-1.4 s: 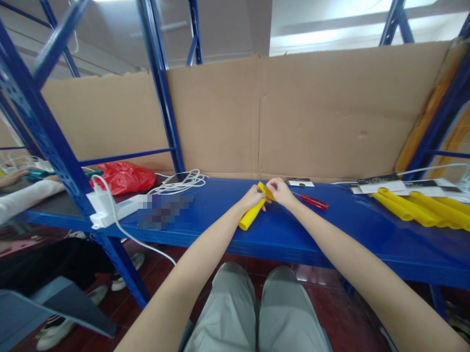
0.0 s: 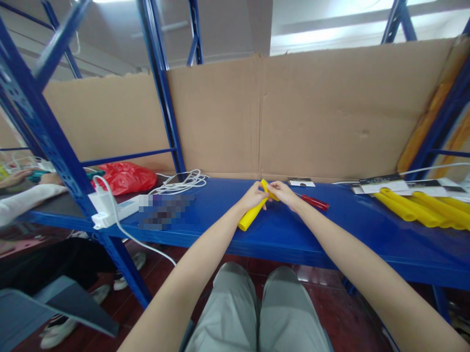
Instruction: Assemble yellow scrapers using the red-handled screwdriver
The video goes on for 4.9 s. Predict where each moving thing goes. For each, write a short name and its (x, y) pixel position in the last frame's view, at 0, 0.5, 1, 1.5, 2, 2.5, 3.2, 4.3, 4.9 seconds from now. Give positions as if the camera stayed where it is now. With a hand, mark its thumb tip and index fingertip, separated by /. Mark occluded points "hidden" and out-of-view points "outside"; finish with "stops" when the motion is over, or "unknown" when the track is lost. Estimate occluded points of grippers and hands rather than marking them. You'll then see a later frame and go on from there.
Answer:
red-handled screwdriver: (303, 198) (303, 198) (304, 198) (305, 192) (304, 188) (302, 190) stops
left hand: (269, 194)/(267, 187) (262, 192)/(259, 185) (259, 191)/(258, 185) (259, 190)/(257, 185) (257, 190)/(255, 185) (257, 190)/(255, 186) (257, 191)/(255, 186) (258, 191)/(256, 185) (254, 184)/(251, 187)
right hand: (265, 186)/(267, 187) (288, 185)/(288, 182) (303, 198)/(307, 200) (309, 195)/(307, 192) (305, 192)/(307, 188) (302, 193)/(305, 189) (301, 194)/(303, 190) (303, 192)/(304, 189) (301, 190)/(299, 188)

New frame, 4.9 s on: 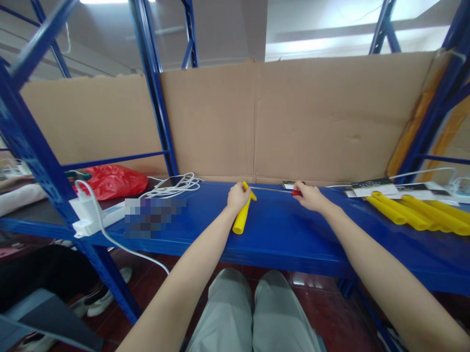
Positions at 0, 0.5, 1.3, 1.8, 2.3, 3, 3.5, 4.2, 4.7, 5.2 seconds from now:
red-handled screwdriver: (293, 193) (291, 192) (291, 190) (292, 188) (291, 189) (291, 190) (291, 190) (289, 201) stops
right hand: (295, 194)/(293, 192) (294, 195)/(289, 195) (294, 192)/(289, 191) (295, 189)/(288, 189) (295, 191)/(289, 190) (294, 191)/(288, 191) (294, 192)/(289, 191) (288, 208)/(294, 210) (283, 210)/(296, 210) (287, 210)/(297, 211)

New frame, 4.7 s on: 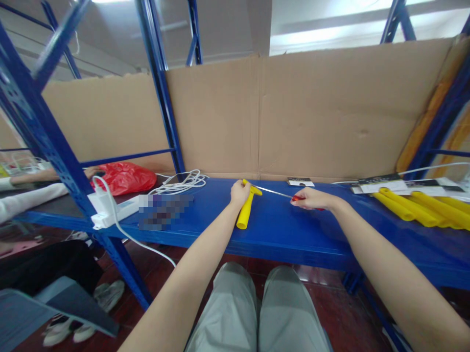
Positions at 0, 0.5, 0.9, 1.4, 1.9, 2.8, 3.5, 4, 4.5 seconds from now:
red-handled screwdriver: (293, 198) (296, 197) (296, 197) (298, 195) (296, 187) stops
right hand: (287, 205)/(301, 206) (292, 205)/(301, 206) (291, 206)/(302, 207) (295, 201)/(303, 203) (299, 188)/(298, 185) (293, 190)/(295, 190) (295, 191)/(296, 191) (298, 189)/(298, 185) (292, 189)/(295, 187)

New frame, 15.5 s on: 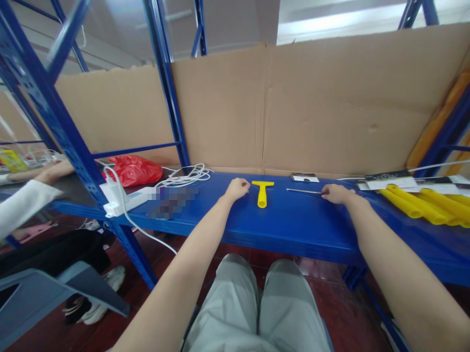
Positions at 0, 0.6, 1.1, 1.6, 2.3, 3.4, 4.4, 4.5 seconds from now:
black-and-white packaging card: (305, 178) (305, 178) (305, 178) (305, 178) (304, 179) (309, 159) (297, 176) (297, 175)
left hand: (248, 185)/(250, 189) (246, 186)/(249, 189) (248, 186)/(251, 189) (252, 186)/(255, 189) (251, 187)/(252, 189) (214, 186)/(208, 179) unknown

